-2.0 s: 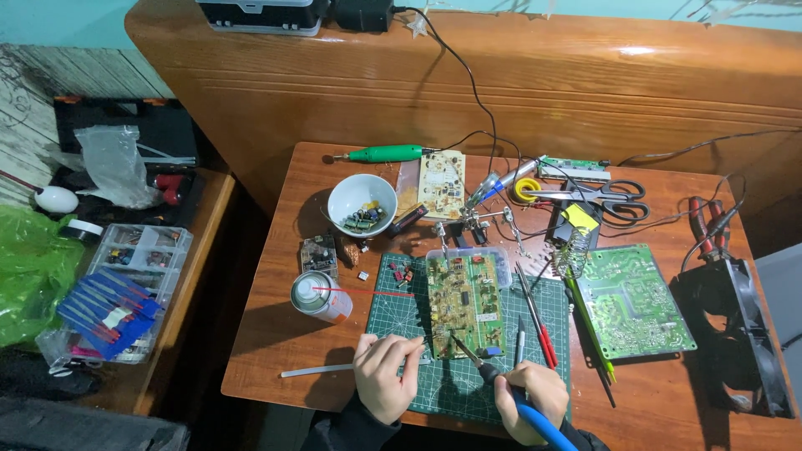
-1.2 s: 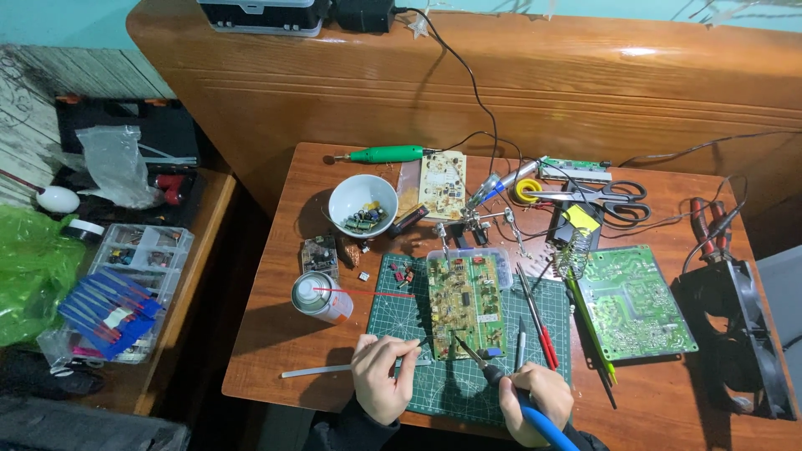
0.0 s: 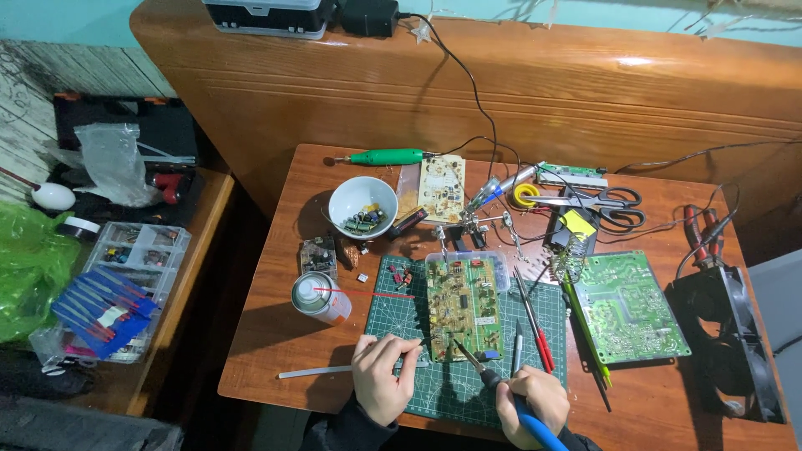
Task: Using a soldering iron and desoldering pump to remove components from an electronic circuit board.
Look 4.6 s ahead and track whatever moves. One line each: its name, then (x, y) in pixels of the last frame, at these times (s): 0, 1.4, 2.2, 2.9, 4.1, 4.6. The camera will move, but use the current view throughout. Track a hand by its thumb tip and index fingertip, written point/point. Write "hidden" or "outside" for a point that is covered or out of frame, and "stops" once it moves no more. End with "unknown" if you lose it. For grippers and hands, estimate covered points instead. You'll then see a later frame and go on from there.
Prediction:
blue-handled soldering iron: (509, 398) (508, 396) (509, 396) (506, 396) (523, 398) (532, 374)
right hand: (501, 380)/(511, 402) (500, 376)/(510, 397) (502, 379)/(507, 400) (500, 377)/(507, 398) (520, 380)/(523, 398) (521, 370)/(527, 354)

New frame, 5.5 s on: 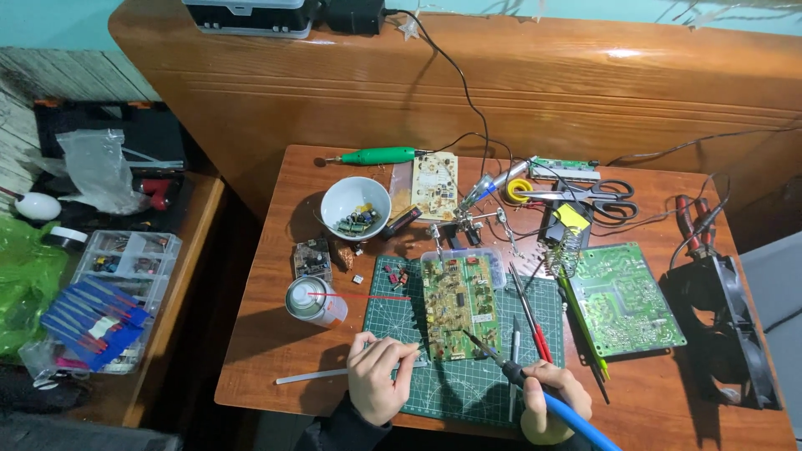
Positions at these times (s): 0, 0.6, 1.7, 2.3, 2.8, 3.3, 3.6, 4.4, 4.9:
thin black tweezers: (416, 350) (410, 360) (406, 367) (405, 368) (404, 369) hidden hidden hidden hidden

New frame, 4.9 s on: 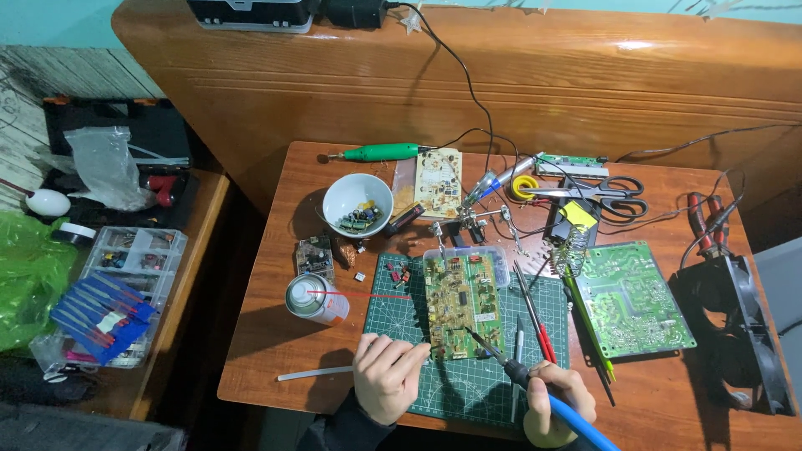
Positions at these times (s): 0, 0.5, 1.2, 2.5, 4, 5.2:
blue-handled soldering iron: (539, 391) (534, 375) (527, 382) (515, 377) (517, 379) (522, 381)
left hand: (426, 348)/(427, 347) (437, 330)/(435, 326) (433, 328)/(432, 326) (428, 328)/(426, 330) (428, 329)/(427, 330) (434, 329)/(433, 330)
right hand: (536, 380)/(536, 379) (527, 356)/(533, 372) (520, 358)/(523, 378) (503, 357)/(511, 375) (505, 358)/(515, 377) (512, 359)/(519, 381)

